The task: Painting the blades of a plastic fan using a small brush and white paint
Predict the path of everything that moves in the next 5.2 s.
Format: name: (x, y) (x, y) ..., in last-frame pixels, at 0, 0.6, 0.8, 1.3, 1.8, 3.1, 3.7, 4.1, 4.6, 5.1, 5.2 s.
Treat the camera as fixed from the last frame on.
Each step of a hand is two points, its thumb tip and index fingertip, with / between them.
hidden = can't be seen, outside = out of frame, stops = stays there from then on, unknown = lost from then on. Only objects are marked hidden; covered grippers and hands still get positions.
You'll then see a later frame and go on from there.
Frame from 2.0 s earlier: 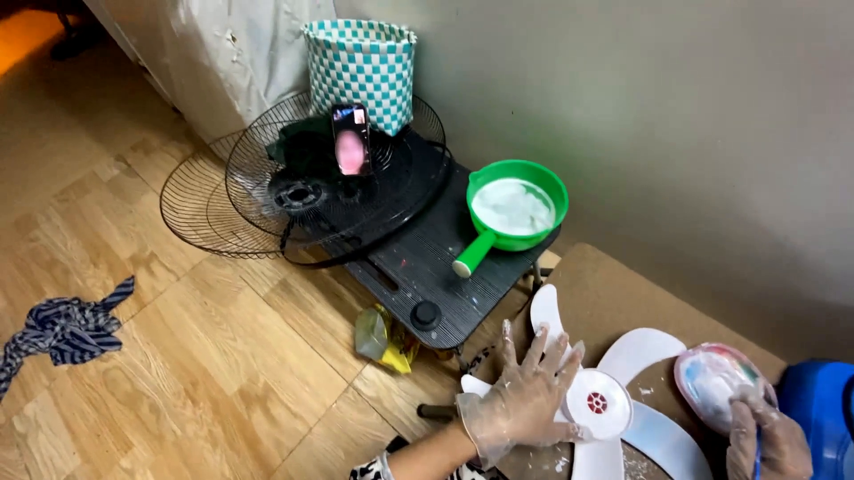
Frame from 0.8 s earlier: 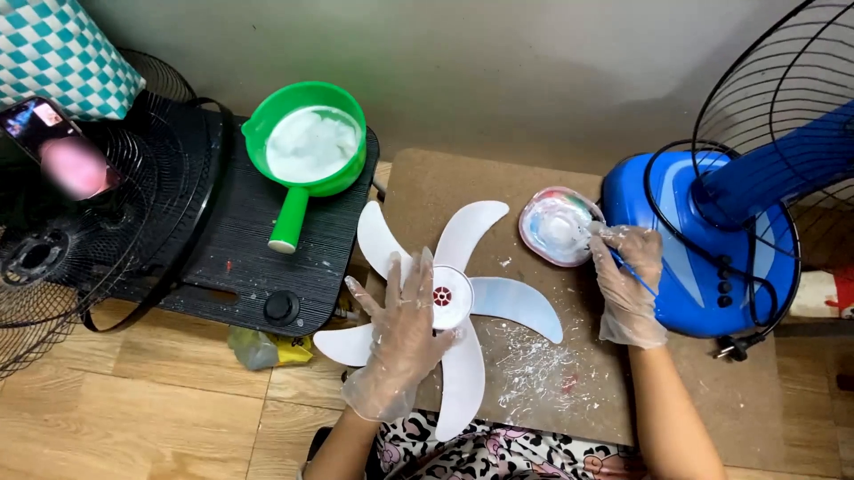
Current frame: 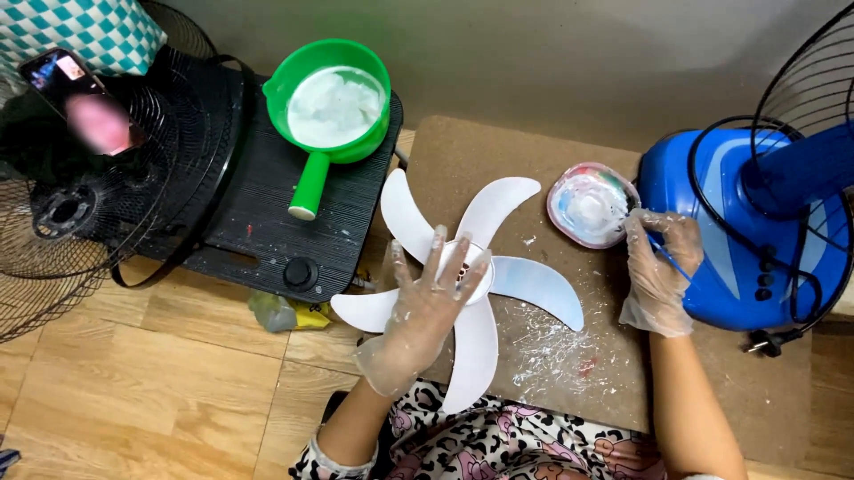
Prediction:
small blue paintbrush: (660, 249) (660, 257) (596, 281) (555, 262) (559, 262) (636, 229) (630, 251) (586, 278) (585, 282) stops
left hand: (421, 314)/(483, 266) (436, 310)/(494, 261) (435, 309)/(495, 261) (436, 302)/(495, 261) stops
right hand: (634, 219)/(642, 219) (630, 222)/(630, 230) (558, 250)/(558, 243) (517, 254)/(520, 247) (526, 247)/(529, 236) (616, 217)/(614, 229) (608, 229)/(595, 242) (558, 257)/(545, 269) (553, 265)/(543, 272) (553, 264)/(547, 266) (554, 262)/(548, 266)

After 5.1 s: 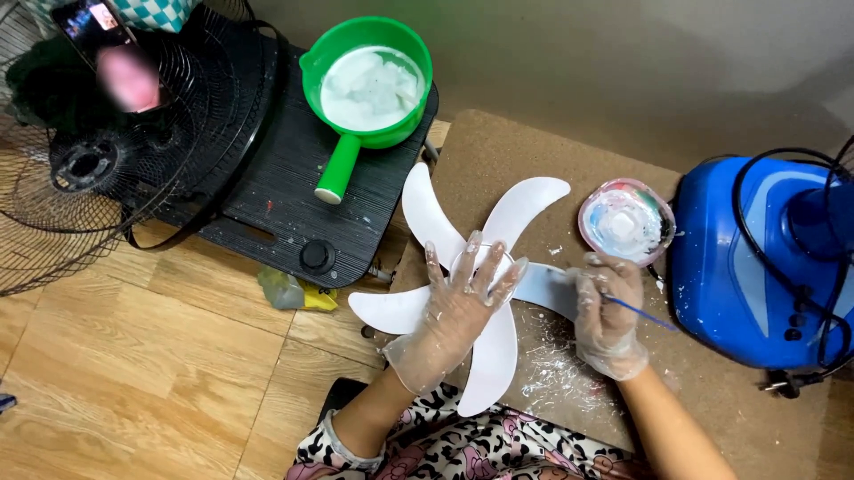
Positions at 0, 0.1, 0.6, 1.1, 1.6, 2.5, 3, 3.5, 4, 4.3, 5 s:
white five-blade plastic fan propeller: (480, 272) (480, 272) (480, 272) (480, 272) (470, 277) (461, 253) (452, 255) (491, 283) (481, 303) (478, 306) (459, 296)
small blue paintbrush: (614, 299) (608, 300) (669, 297) (694, 292) (685, 287) (689, 284) (683, 270) (683, 287) (676, 279) stops
left hand: (451, 301)/(516, 268) (451, 301)/(516, 269) (455, 337)/(500, 261) (364, 251)/(450, 231) (456, 328)/(536, 314) (470, 333)/(497, 308) (423, 323)/(399, 248) (460, 305)/(462, 260) (455, 323)/(456, 283) (456, 325)/(452, 300) (393, 324)/(417, 311)
right hand: (582, 279)/(575, 280) (583, 277)/(577, 281) (643, 280)/(621, 277) (670, 270)/(650, 265) (663, 269)/(648, 264) (679, 246)/(671, 250) (677, 240)/(665, 240) (672, 248)/(659, 248) (660, 246)/(652, 260) (655, 245)/(650, 260) (660, 251)/(648, 245)

